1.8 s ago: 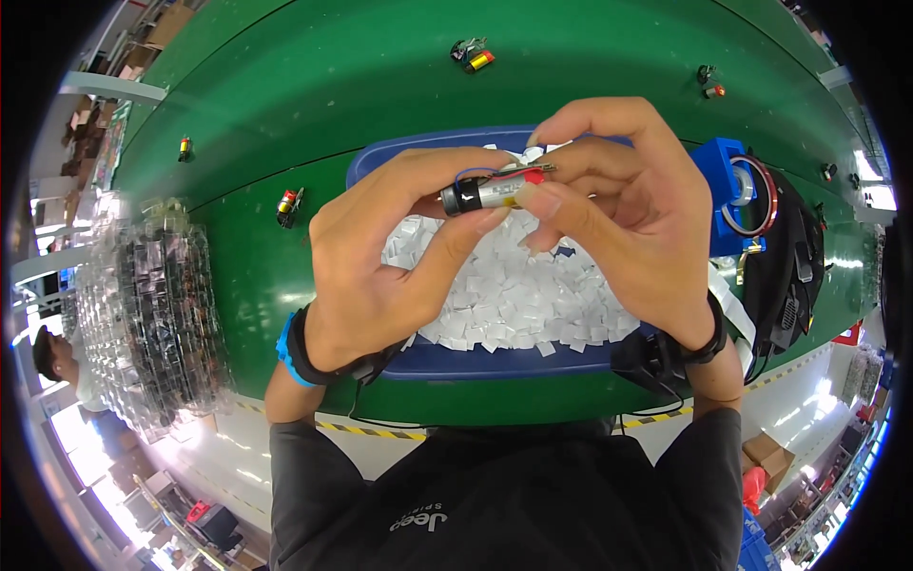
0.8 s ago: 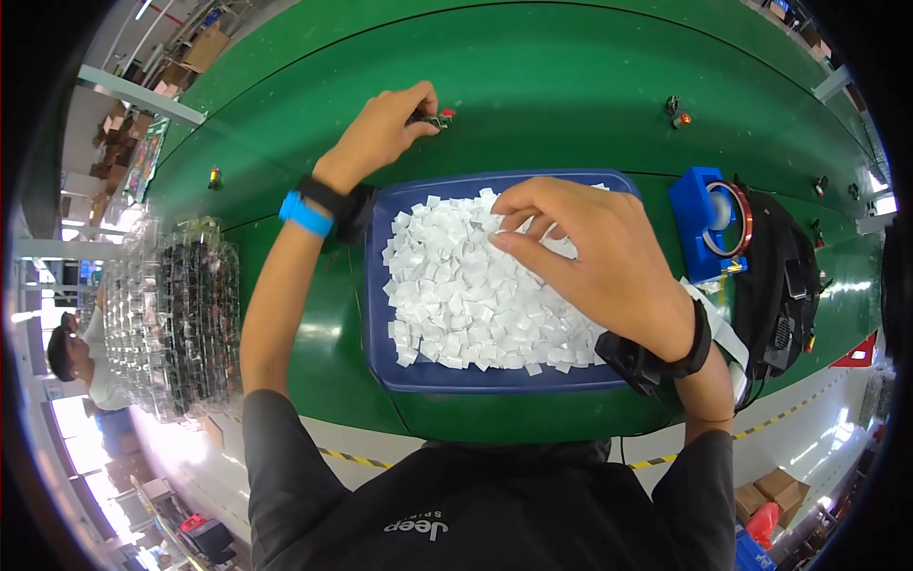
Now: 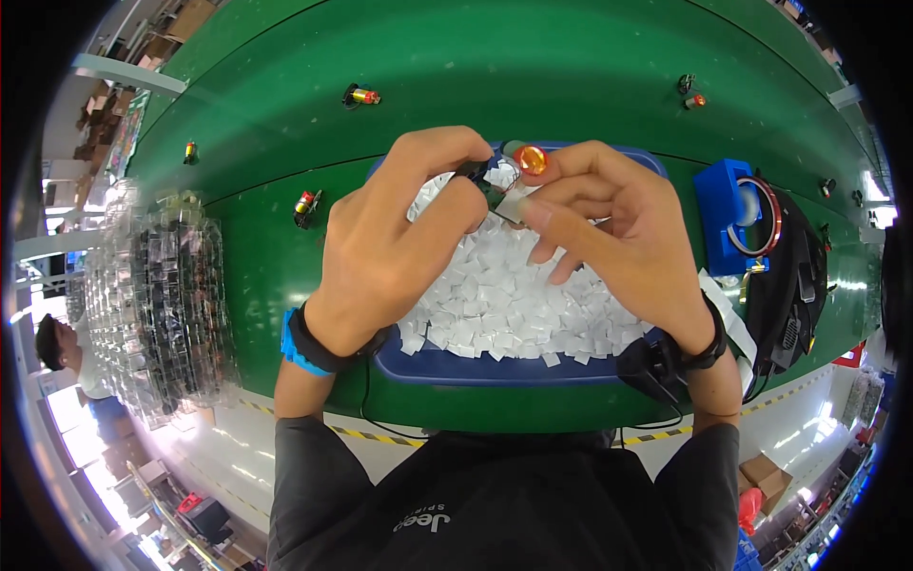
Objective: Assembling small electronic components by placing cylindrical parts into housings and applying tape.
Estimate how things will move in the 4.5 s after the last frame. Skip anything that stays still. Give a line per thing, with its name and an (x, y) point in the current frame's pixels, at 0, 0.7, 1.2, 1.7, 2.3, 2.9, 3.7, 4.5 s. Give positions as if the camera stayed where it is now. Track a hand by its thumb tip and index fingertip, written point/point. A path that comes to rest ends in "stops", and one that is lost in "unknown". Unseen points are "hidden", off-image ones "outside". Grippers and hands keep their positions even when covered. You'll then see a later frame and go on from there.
battery and circuit board assembly: (511, 174) (520, 198) (503, 189) (505, 235) (496, 225) (493, 204) (552, 203) (501, 160)
left hand: (463, 198)/(461, 197) (485, 230)/(496, 185) (489, 219)/(489, 174) (498, 215)/(513, 210) (509, 223)/(529, 181) (528, 232)/(529, 168) (514, 230)/(516, 168) (491, 177)/(494, 139)
right hand: (528, 225)/(528, 189) (547, 218)/(545, 197) (574, 186)/(574, 152) (561, 248)/(549, 221) (576, 247)/(554, 222) (579, 232)/(573, 196) (556, 230)/(574, 171) (560, 203)/(576, 136)

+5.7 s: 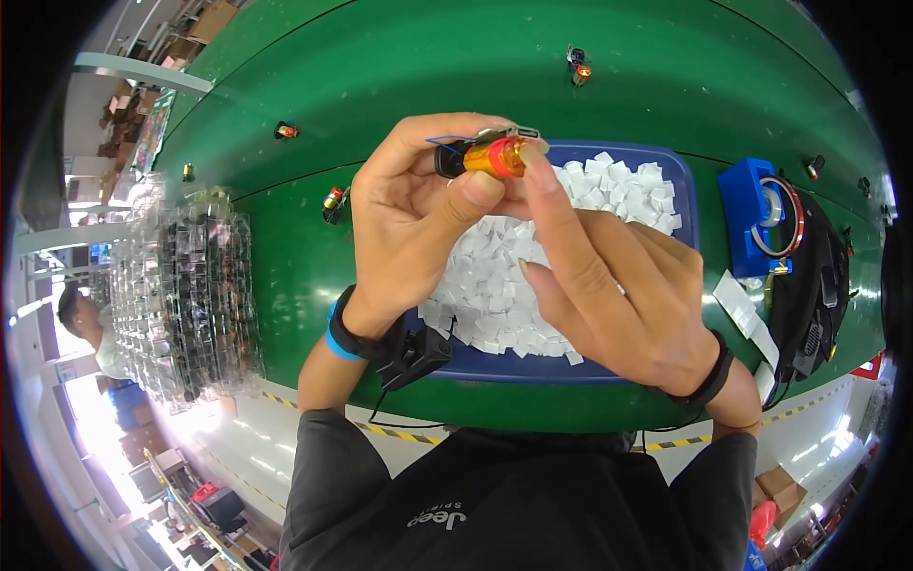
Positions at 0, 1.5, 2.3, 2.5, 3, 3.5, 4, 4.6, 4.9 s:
battery and circuit board assembly: (488, 154) (302, 138) stops
battery and circuit board assembly: (335, 203) (545, 218) (563, 177) (556, 171) (550, 160) (554, 168) (552, 198) (544, 198) (544, 194)
left hand: (488, 180)/(491, 119) (488, 225)/(493, 183) (530, 190)/(547, 178) (533, 196)/(548, 189) (546, 190)/(544, 162) (531, 180)/(531, 162) (511, 184)/(534, 186) (539, 218)/(554, 180) (552, 232)/(556, 182)
right hand: (558, 254)/(529, 170) (573, 226)/(582, 182) (621, 211)/(617, 190) (617, 212)/(612, 190) (590, 196)/(593, 185) (609, 165)/(602, 138) (582, 217)/(576, 171) (592, 228)/(581, 206) (603, 231)/(585, 203)

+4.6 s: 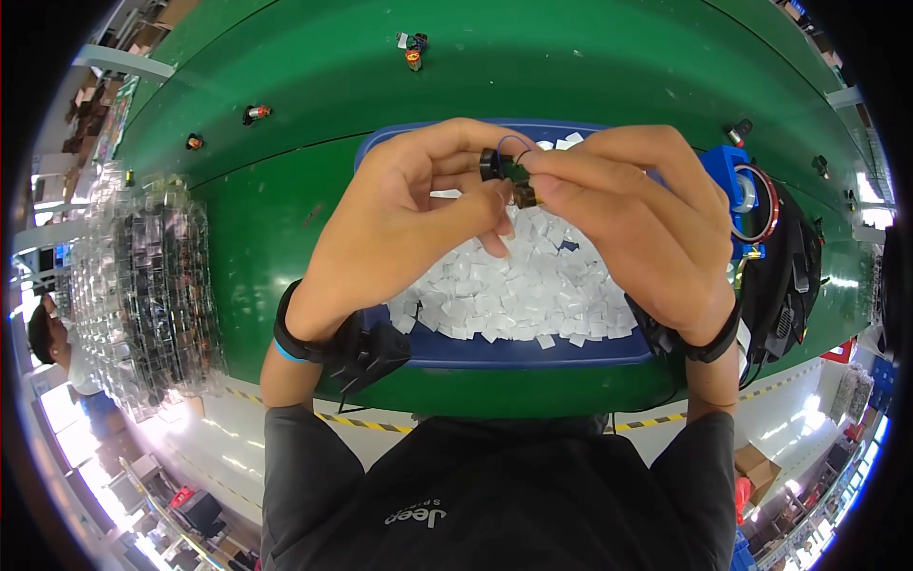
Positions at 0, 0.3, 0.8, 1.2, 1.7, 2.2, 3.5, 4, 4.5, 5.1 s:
battery and circuit board assembly: (514, 177) (514, 172) (530, 148) (534, 157) (511, 120) (299, 106) stops
battery and circuit board assembly: (414, 50) (414, 50) (414, 50) (414, 50) (414, 50) (346, 62) (522, 126) (521, 146) (519, 139) (534, 185)
left hand: (510, 197)/(526, 158) (523, 211)/(527, 160) (517, 174)/(518, 101) (511, 188)/(518, 112) (515, 130)/(504, 96) (349, 56)/(357, 37) (490, 163)/(485, 102) (509, 180)/(495, 142) (501, 176)/(495, 135) (489, 178)/(498, 168)
right hand: (565, 209)/(557, 184) (578, 211)/(562, 182) (565, 201)/(587, 156) (572, 182)/(569, 156) (571, 162)/(562, 150) (553, 200)/(569, 170) (542, 166)/(559, 135) (554, 181)/(563, 163) (579, 141)/(578, 113) (548, 205)/(556, 163)

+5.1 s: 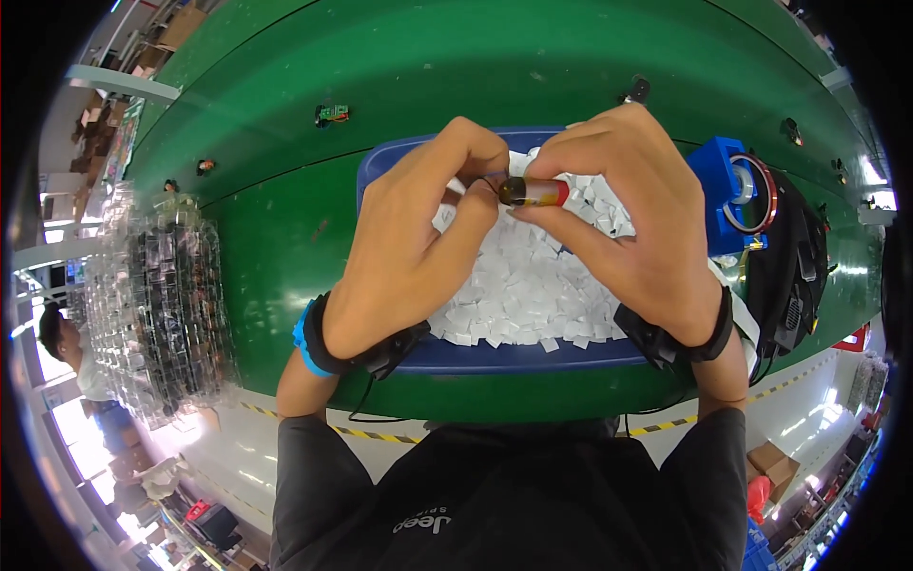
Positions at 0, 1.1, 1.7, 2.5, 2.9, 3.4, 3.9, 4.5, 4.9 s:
battery and circuit board assembly: (525, 190) (502, 195) (513, 166) (488, 128) (429, 97) (379, 76) stops
battery and circuit board assembly: (635, 91) (635, 91) (635, 91) (635, 91) (635, 91) (569, 87) (514, 172) (492, 149) (471, 186)
left hand: (485, 186)/(493, 176) (509, 229)/(530, 167) (503, 198)/(505, 120) (480, 131)/(481, 94) (451, 53)/(432, 34) (527, 90)/(524, 69) (464, 166)/(471, 136) (488, 190)/(493, 165) (468, 175)/(469, 154)
right hand: (542, 209)/(545, 167) (573, 229)/(552, 187) (556, 200)/(574, 153) (532, 175)/(537, 141) (549, 254)/(555, 210) (602, 132)/(617, 102) (554, 176)/(556, 164) (564, 194)/(551, 167) (566, 210)/(546, 187)

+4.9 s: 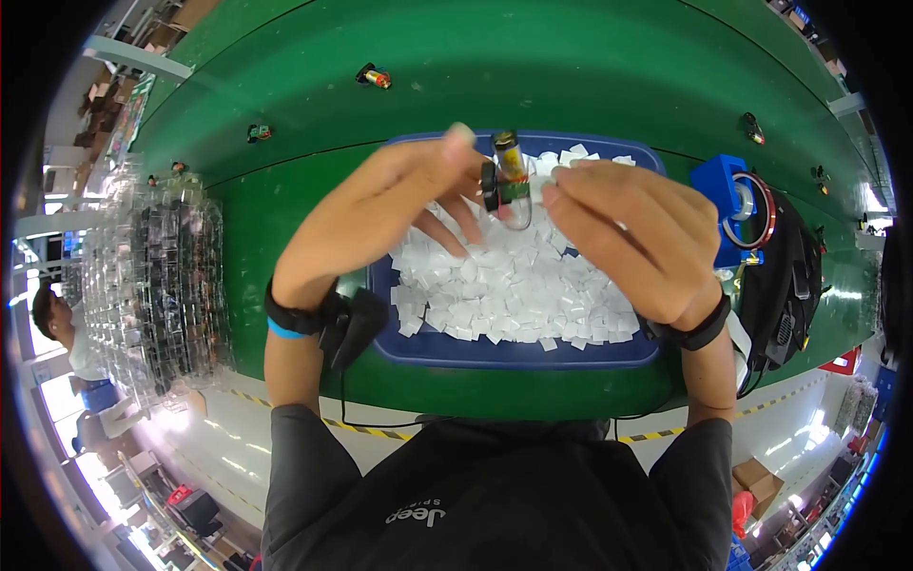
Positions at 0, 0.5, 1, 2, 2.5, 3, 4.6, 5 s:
battery and circuit board assembly: (508, 177) (522, 162) (537, 200) (540, 204) (516, 211) (514, 190) (528, 185) (505, 83)
left hand: (488, 170)/(487, 151) (501, 193)/(491, 141) (512, 209)/(510, 169) (505, 216)/(510, 189) (492, 193)/(512, 157) (513, 216)/(538, 177) (521, 208)/(532, 144) (523, 100)/(507, 87)
right hand: (578, 212)/(563, 188) (576, 162)/(581, 144) (562, 196)/(543, 162) (561, 227)/(568, 189) (552, 247)/(551, 216) (563, 216)/(560, 198) (554, 198)/(536, 198) (590, 173)/(536, 163)

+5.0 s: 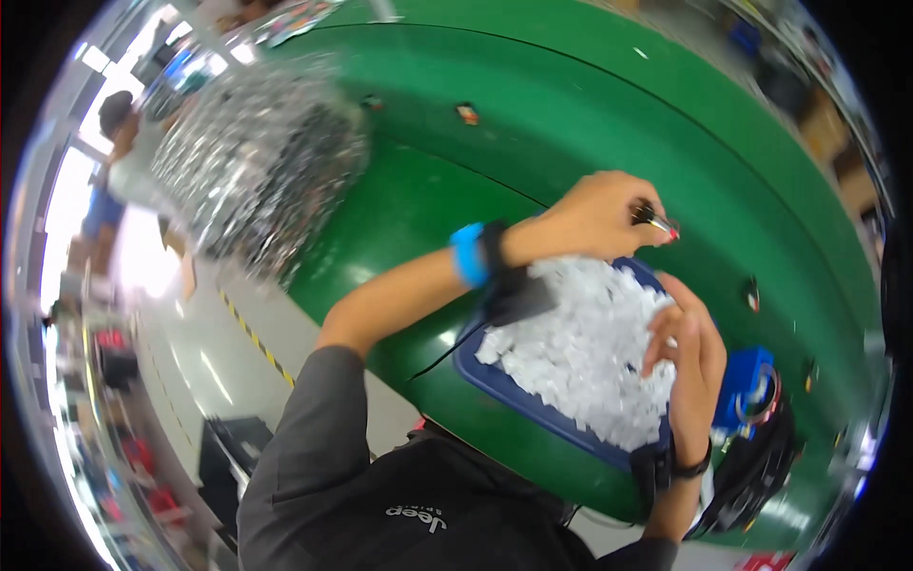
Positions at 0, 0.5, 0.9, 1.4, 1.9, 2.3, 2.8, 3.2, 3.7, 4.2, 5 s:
battery and circuit board assembly: (653, 221) (486, 165) stops
clear plastic tray: (242, 150) (242, 150) (242, 140) (242, 144) (321, 146) (379, 183) (356, 148) (259, 53) hidden hidden hidden
left hand: (662, 242)/(653, 225) (426, 172)/(408, 123) (238, 236)/(217, 206) (224, 243)/(209, 222) (320, 342)/(293, 338) (263, 240)/(277, 213) (232, 336)/(202, 395) (131, 301)/(115, 313) unknown
right hand: (688, 315)/(655, 291) (650, 358)/(653, 328) (487, 366)/(488, 330) (302, 267)/(328, 234) (353, 166)/(351, 146) (491, 256)/(468, 161) (660, 318)/(584, 147) unknown

